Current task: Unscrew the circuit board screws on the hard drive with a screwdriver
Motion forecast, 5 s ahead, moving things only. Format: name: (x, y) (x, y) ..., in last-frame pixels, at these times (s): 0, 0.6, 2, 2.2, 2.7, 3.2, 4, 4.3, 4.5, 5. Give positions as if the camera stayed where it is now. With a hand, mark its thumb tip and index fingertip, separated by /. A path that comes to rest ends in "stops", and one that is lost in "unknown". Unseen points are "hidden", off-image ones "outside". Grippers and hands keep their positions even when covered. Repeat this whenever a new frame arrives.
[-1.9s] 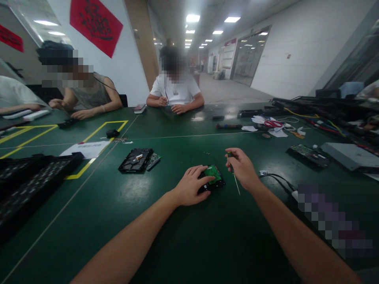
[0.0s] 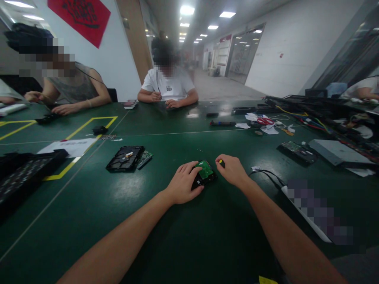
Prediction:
black and yellow screwdriver: (221, 163) (216, 171) (217, 171) (217, 172) (217, 173) (217, 173) (218, 173) (225, 161) (228, 156) (228, 155)
right hand: (217, 163)/(215, 163) (212, 170)/(210, 171) (213, 171)/(210, 172) (213, 172)/(210, 172) (213, 172)/(210, 172) (215, 172)/(211, 171) (215, 172)/(211, 172) (224, 162)/(220, 153) (223, 157)/(224, 146) (225, 156)/(225, 143)

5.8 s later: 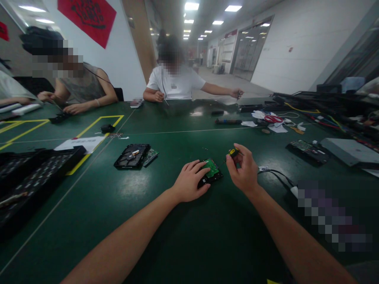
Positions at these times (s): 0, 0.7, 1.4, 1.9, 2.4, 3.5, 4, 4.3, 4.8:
black and yellow screwdriver: (233, 154) (232, 154) (227, 154) stops
right hand: (229, 157)/(234, 144) (227, 158)/(233, 144) (223, 159)/(226, 143) (223, 157)/(227, 141) (224, 157)/(223, 141) (225, 157)/(226, 141) (223, 158)/(223, 145) (225, 157)/(228, 144) (223, 159)/(225, 142)

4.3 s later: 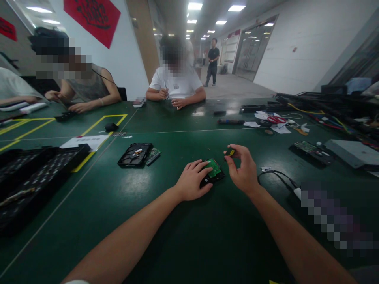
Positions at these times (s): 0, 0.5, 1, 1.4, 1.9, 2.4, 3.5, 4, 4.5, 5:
right hand: (228, 157)/(231, 144) (226, 159)/(228, 142) (227, 158)/(230, 143) (226, 159)/(231, 142) (227, 158)/(229, 142) (224, 158)/(227, 145) (227, 158)/(232, 142) (233, 153)/(230, 143) (228, 149)/(227, 146) (221, 141)/(222, 144)

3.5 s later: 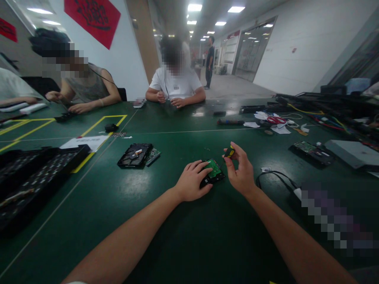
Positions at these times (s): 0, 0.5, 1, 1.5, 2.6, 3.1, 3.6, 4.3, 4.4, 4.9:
black and yellow screwdriver: (229, 153) (227, 155) (226, 155) (223, 151) (221, 148) stops
right hand: (227, 159)/(231, 143) (233, 153)/(229, 144) (227, 150)/(227, 146) (220, 142)/(222, 144) (219, 141)/(217, 140) (220, 140)/(217, 138) (218, 142)/(219, 142) (219, 138)/(218, 141) (220, 138)/(217, 138) (222, 138)/(218, 141)

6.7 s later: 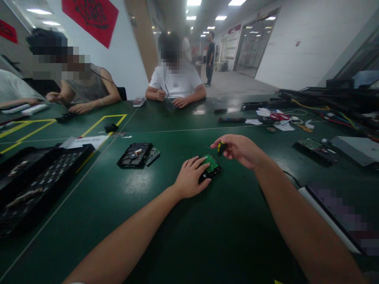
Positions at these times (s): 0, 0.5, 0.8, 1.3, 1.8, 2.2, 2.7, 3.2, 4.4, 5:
right hand: (221, 140)/(216, 144) (219, 139)/(216, 141) (218, 139)/(220, 142) (221, 138)/(218, 141) (216, 141)/(219, 144) (218, 139)/(220, 141) (215, 145)/(221, 144) (219, 139)/(217, 139) stops

